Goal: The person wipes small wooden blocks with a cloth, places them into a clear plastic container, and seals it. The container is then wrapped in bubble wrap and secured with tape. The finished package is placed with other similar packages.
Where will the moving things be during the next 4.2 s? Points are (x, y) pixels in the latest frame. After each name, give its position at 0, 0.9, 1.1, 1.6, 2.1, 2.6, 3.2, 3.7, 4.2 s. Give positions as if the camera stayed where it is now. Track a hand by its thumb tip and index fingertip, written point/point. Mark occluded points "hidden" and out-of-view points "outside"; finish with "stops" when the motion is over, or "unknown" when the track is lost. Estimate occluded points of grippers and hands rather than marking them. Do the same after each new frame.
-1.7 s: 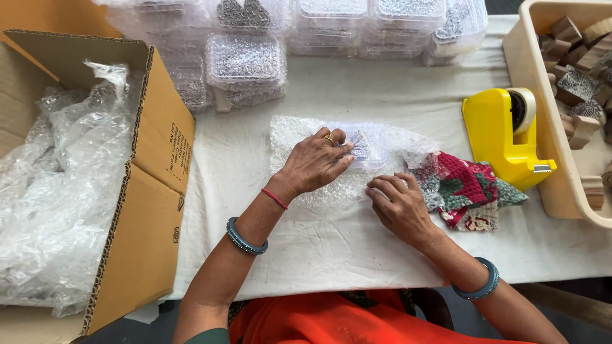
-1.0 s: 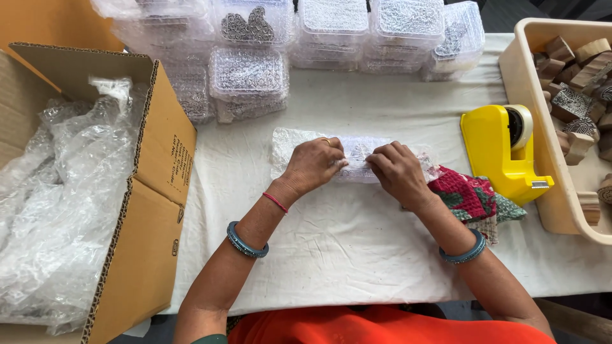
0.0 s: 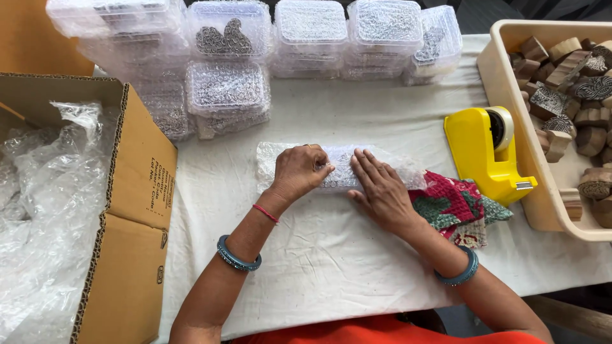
strip of clear tape: hidden hidden hidden hidden hidden hidden hidden (529, 152) (541, 200)
left hand: (331, 166)/(324, 168) (340, 182)/(327, 150) (334, 177)/(324, 147) (330, 176)/(323, 148) (335, 175)/(331, 146) stops
right hand: (349, 192)/(355, 157) (352, 190)/(357, 154) (356, 183)/(373, 145) (383, 189)/(403, 152) (566, 198)/(568, 192) (528, 175)/(529, 173) (534, 176)/(535, 170) (538, 166)/(532, 168) (547, 202)/(546, 206)

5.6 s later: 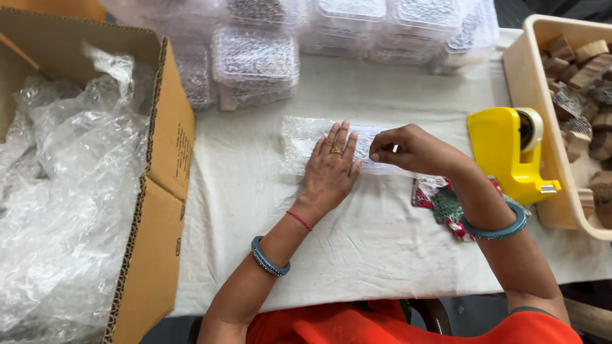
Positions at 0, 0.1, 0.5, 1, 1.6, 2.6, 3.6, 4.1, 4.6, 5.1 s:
bubble wrap sheet: (358, 148) (355, 148) (355, 147) (356, 147) (355, 148) (356, 150) (355, 150) (358, 150) (362, 152) (367, 161)
strip of clear tape: (371, 153) (367, 150) (371, 148) (372, 139) (370, 149) (370, 150) (366, 150) hidden hidden hidden
left hand: (360, 161)/(352, 131) (360, 160)/(353, 130) (360, 160)/(354, 131) (360, 160)/(354, 131) (362, 162)/(353, 131) (360, 163)/(366, 136) (358, 162)/(364, 134) (359, 163)/(363, 136) (357, 166)/(353, 130) (393, 183)/(399, 158)
right hand: (374, 159)/(371, 157) (371, 156)/(367, 154) (380, 151)/(375, 148) (377, 144)/(369, 124) (390, 146)/(376, 127) (404, 143)/(383, 143) (377, 165)/(364, 153) (392, 166)/(383, 150) (376, 173)/(374, 148) (411, 219)/(410, 211)

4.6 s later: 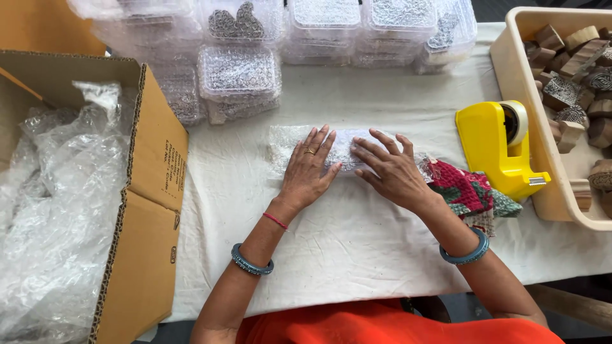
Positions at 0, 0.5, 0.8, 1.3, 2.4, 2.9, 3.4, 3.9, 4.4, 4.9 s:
red and green patterned cloth: (466, 194) (466, 194) (466, 194) (480, 216) (485, 209) stops
left hand: (341, 166)/(335, 133) (375, 180)/(379, 156) (379, 174)/(382, 151) (365, 177)/(372, 154) (376, 151)/(381, 131) (377, 152)/(381, 149) (377, 152)/(383, 143) (377, 152)/(384, 135) stops
right hand: (359, 172)/(354, 148) (397, 215)/(396, 207) (407, 176)/(413, 158) (468, 204)/(461, 177) (386, 151)/(392, 142) (394, 177)/(385, 163) (402, 143)/(402, 141) (427, 138)/(425, 133) (424, 174)/(411, 153) (424, 156)/(422, 149)

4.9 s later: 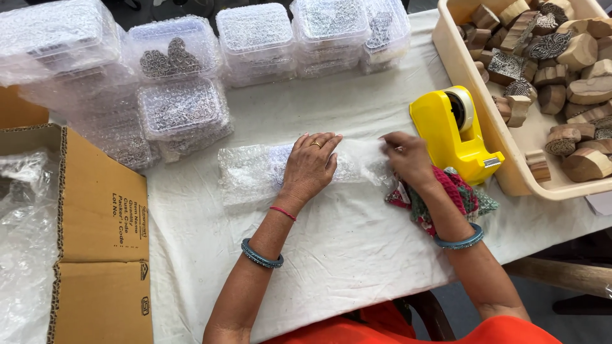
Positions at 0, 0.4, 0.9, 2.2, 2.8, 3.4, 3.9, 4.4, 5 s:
bubble wrap sheet: (301, 168) (301, 169) (298, 168) (296, 168) (298, 167) (295, 166) (284, 166) (276, 168) (279, 169)
left hand: (333, 156)/(338, 139) (335, 157)/(339, 152) (337, 156)/(340, 140) (338, 157)/(335, 154) (338, 156)/(335, 152) (337, 157)/(333, 120) (307, 127)/(308, 104) (309, 163)/(310, 143) (307, 184)/(308, 163)
right hand: (382, 150)/(379, 144) (375, 134)/(376, 122) (357, 160)/(348, 152) (358, 170)/(350, 166) (346, 169)/(357, 140) (344, 154)/(348, 139) (348, 150)/(338, 142) (315, 162)/(310, 154) (332, 161)/(323, 148)

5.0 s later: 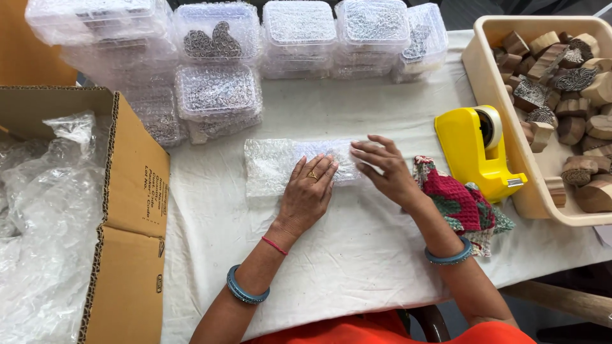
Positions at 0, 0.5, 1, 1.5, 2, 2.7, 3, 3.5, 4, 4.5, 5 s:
strip of clear tape: hidden hidden hidden hidden hidden (523, 160) (527, 201) (514, 209) (336, 154) stops
left hand: (331, 184)/(335, 164) (348, 197)/(342, 164) (347, 198)/(338, 166) (353, 195)/(337, 161) (353, 195)/(341, 165) (348, 195)/(342, 164) (346, 194)/(341, 164) (343, 194)/(337, 161) (344, 193)/(338, 162) (340, 191)/(338, 157) (336, 187)/(335, 159)
right hand: (360, 165)/(353, 151) (351, 170)/(342, 157) (342, 170)/(335, 154) (325, 150)/(329, 143) (524, 174)/(526, 172) (537, 175)/(532, 178) (530, 206)/(528, 211) (519, 211)/(521, 215) (336, 151)/(342, 151) (329, 151)/(336, 152) (331, 158)/(345, 148)

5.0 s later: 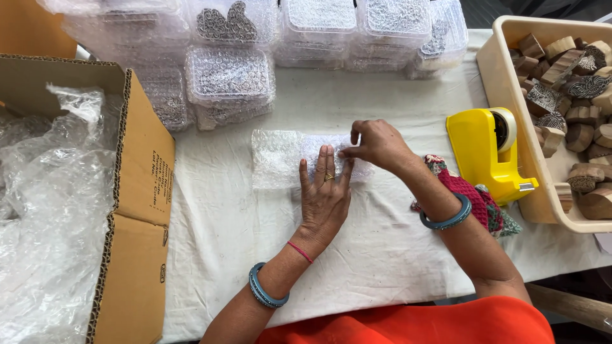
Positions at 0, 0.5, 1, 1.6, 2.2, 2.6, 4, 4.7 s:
left hand: (345, 183)/(347, 155) (347, 188)/(344, 158) (341, 186)/(343, 161) (338, 190)/(336, 162) (282, 170)/(278, 175) (282, 158)/(269, 161) (279, 142)/(266, 144) (285, 134)/(275, 143)
right hand: (342, 154)/(356, 145) (353, 155)/(349, 145) (347, 151)/(357, 146) (347, 158)/(343, 143) (336, 159)/(331, 143) (300, 167)/(293, 157) (288, 150)/(289, 140) (299, 161)/(294, 146)

